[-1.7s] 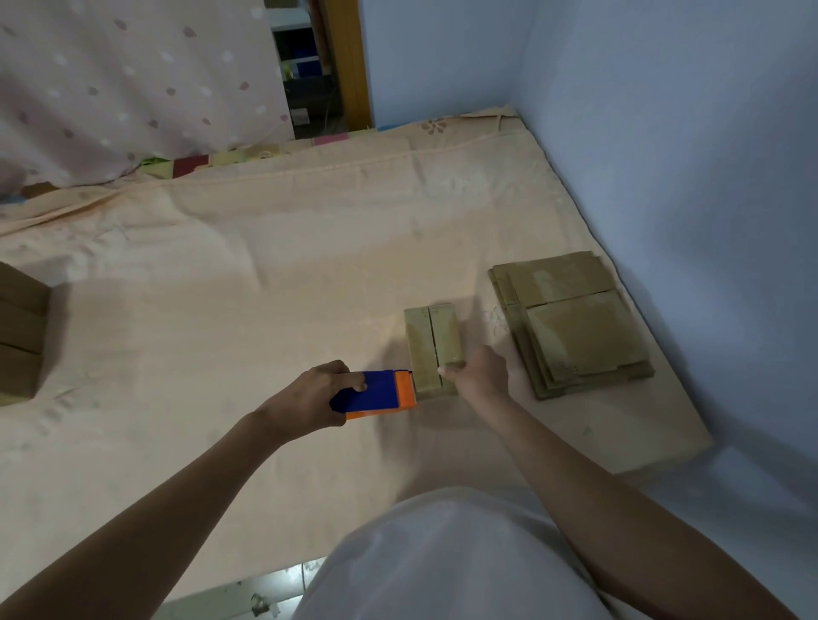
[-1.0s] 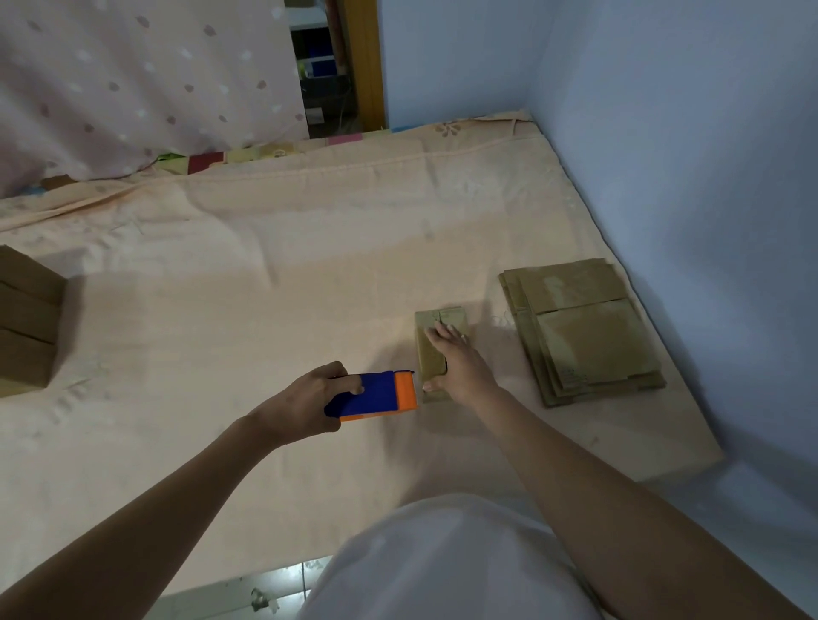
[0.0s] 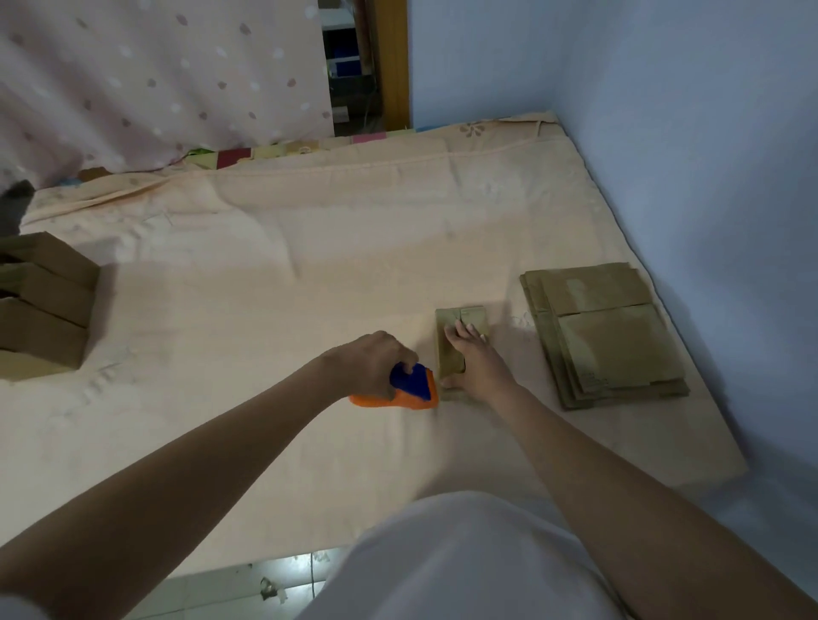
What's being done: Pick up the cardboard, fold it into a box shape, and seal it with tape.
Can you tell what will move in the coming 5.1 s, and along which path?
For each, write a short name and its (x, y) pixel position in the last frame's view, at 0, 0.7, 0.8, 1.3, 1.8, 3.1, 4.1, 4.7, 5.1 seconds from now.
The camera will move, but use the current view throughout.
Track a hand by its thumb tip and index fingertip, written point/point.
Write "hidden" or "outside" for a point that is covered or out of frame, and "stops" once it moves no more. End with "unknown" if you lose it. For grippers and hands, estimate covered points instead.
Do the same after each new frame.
blue and orange tape dispenser: (397, 389) (356, 380) stops
left hand: (384, 388)/(396, 376) (369, 409)/(373, 399) (376, 404)/(381, 401) (433, 386)/(434, 386) (439, 384)/(436, 386) (429, 378)/(448, 353) (438, 396)/(451, 367) (454, 393)/(451, 366) (447, 403)/(449, 373)
right hand: (442, 379)/(451, 323) (450, 376)/(452, 323) (450, 376)/(452, 322) (450, 376)/(452, 322) (454, 372)/(452, 322) (510, 380)/(488, 348) (509, 395)/(488, 361) (481, 392)/(482, 359) (516, 384)/(486, 352)

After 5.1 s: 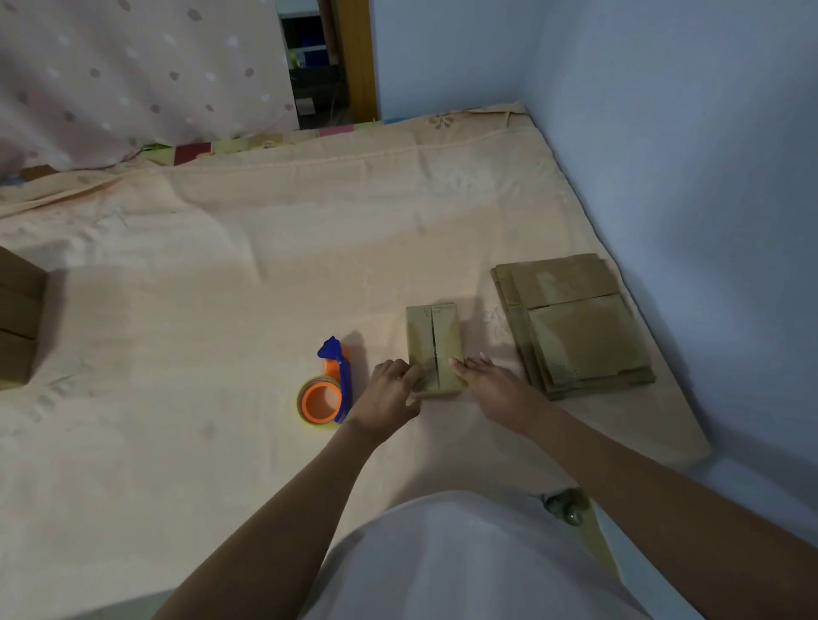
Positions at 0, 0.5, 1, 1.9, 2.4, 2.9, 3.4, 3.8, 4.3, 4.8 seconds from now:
blue and orange tape dispenser: (326, 386) (326, 386) (326, 386) (326, 386) (326, 386) (326, 386) (326, 386) (322, 387) (337, 380) (352, 383)
left hand: (419, 402)/(420, 372) (432, 401)/(421, 373) (413, 392)/(421, 368) (393, 331)/(402, 337) (369, 370)/(378, 382) (414, 350)/(416, 333) (406, 364)/(398, 342) (357, 362)/(339, 358) (312, 397)/(322, 387) (350, 408)/(337, 380)
right hand: (487, 380)/(457, 349) (448, 382)/(451, 356) (488, 375)/(454, 352) (473, 373)/(463, 367) (466, 341)/(454, 337) (455, 366)/(442, 363) (452, 354)/(455, 336) (414, 366)/(418, 327) stops

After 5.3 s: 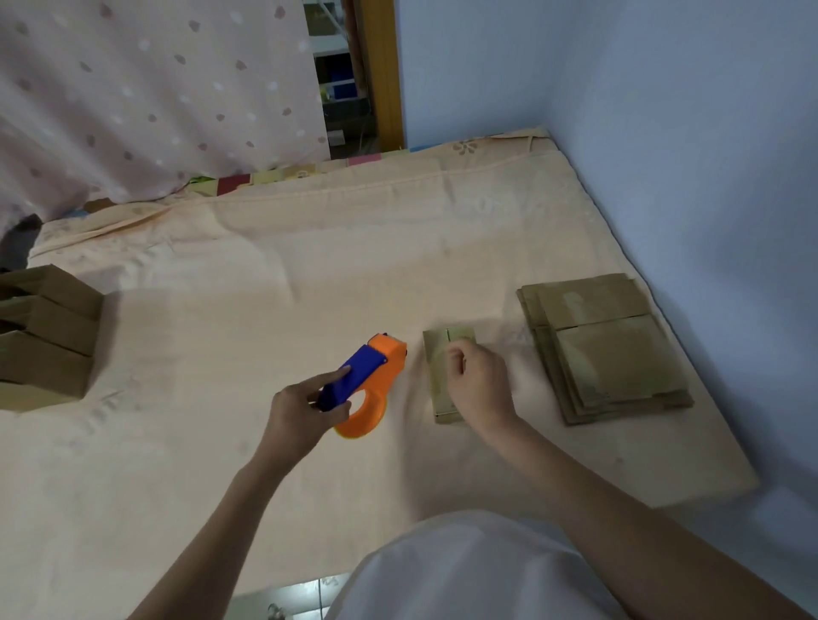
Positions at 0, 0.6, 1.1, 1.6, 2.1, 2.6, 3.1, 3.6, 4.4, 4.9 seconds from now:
blue and orange tape dispenser: (362, 385) (372, 379) (387, 399) (373, 409) (389, 422) (387, 417) (392, 417) (395, 417) (394, 418) (384, 419)
left hand: (347, 409)/(346, 368) (338, 414)/(352, 364) (359, 432)/(374, 385) (346, 438)/(364, 396) (351, 449)/(374, 420) (348, 445)/(373, 417) (354, 442)/(379, 418) (358, 441)/(383, 416) (359, 444)/(385, 414) (346, 444)/(372, 414)
right hand: (459, 355)/(449, 353) (423, 363)/(413, 360) (449, 389)/(441, 384) (500, 389)/(501, 387) (503, 397)/(505, 399) (496, 393)/(506, 397) (491, 401)/(493, 400) (465, 392)/(483, 391) (438, 403)/(449, 345) (440, 403)/(447, 348)

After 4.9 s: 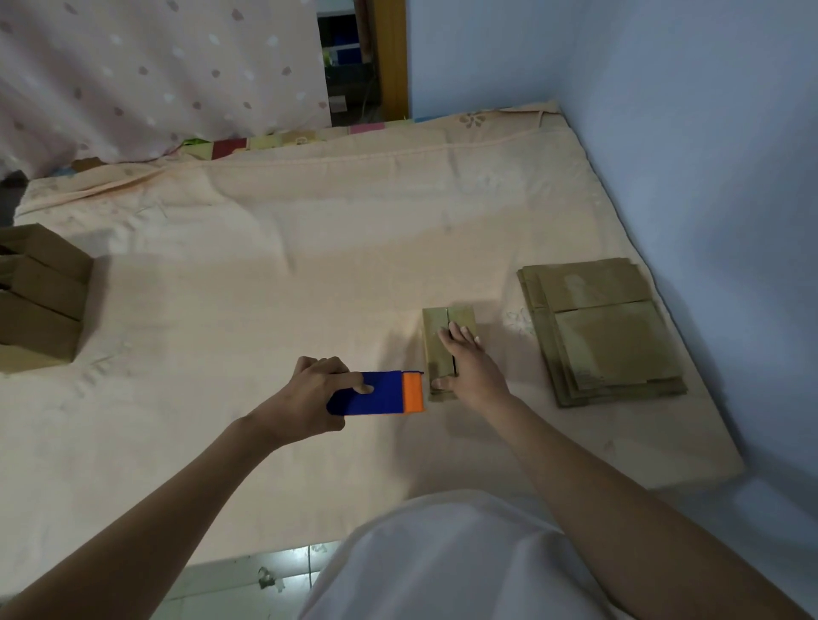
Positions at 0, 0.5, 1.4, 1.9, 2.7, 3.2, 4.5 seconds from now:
blue and orange tape dispenser: (377, 394) (365, 399) (351, 346) (353, 377) stops
left hand: (338, 417)/(366, 388) (326, 423)/(355, 394) (346, 397)/(353, 368) (414, 387)/(411, 371) (425, 391)/(425, 393) (412, 380)/(416, 386) (431, 395)/(435, 358)
right hand: (435, 381)/(444, 325) (435, 379)/(446, 323) (433, 378)/(444, 324) (434, 377)/(444, 324) (431, 377)/(444, 324) (434, 375)/(444, 322) (482, 392)/(474, 341)

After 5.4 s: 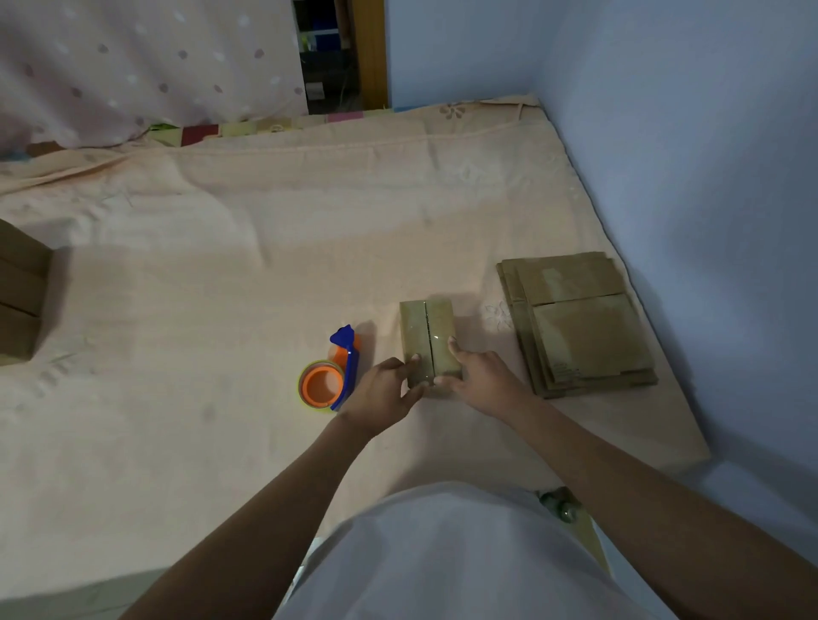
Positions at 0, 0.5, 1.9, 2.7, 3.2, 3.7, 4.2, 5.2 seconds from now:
small brown cardboard box: (429, 345) (429, 345) (433, 344) (440, 329) (437, 338) (438, 341) (439, 343) (444, 357)
left hand: (421, 380)/(415, 348) (420, 386)/(414, 350) (382, 369)/(409, 340) (397, 319)/(409, 330) (452, 373)/(413, 347) (443, 372)/(408, 350) (398, 372)/(412, 366) (423, 361)/(405, 366)
right hand: (438, 376)/(450, 333) (453, 383)/(448, 338) (469, 364)/(460, 339) (488, 316)/(470, 332) (434, 359)/(460, 347) (461, 344)/(466, 358) (482, 346)/(474, 351) (465, 361)/(475, 365)

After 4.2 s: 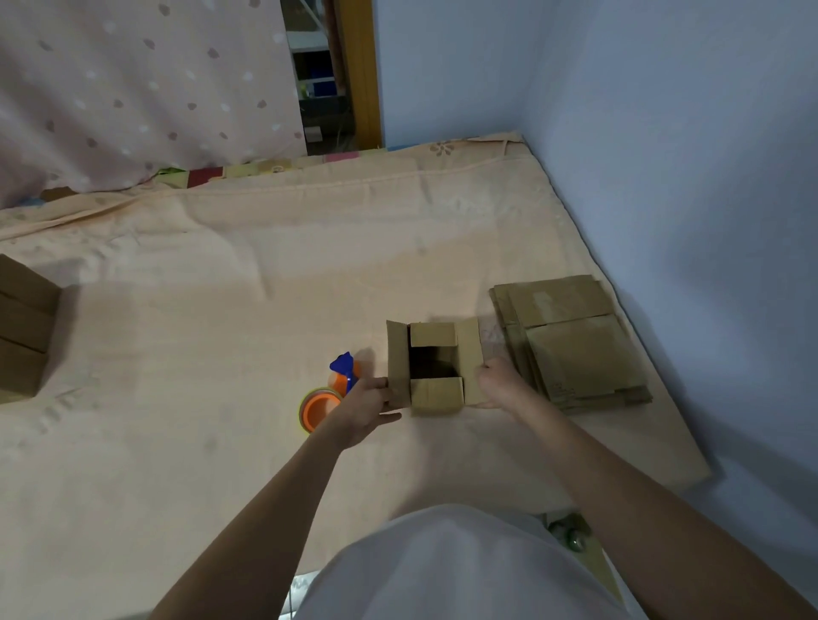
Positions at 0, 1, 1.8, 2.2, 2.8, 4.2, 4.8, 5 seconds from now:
small brown cardboard box: (436, 367) (441, 381) (441, 383) (430, 371) (368, 456) outside outside outside
left hand: (397, 396)/(410, 390) (421, 385)/(403, 391) (398, 373)/(401, 371) (380, 357)/(389, 366) (295, 457)/(314, 458) outside outside outside
right hand: (477, 369)/(470, 374) (461, 384)/(472, 387) (480, 365)/(475, 364) (471, 343)/(469, 343) (399, 394)/(395, 410) outside outside outside

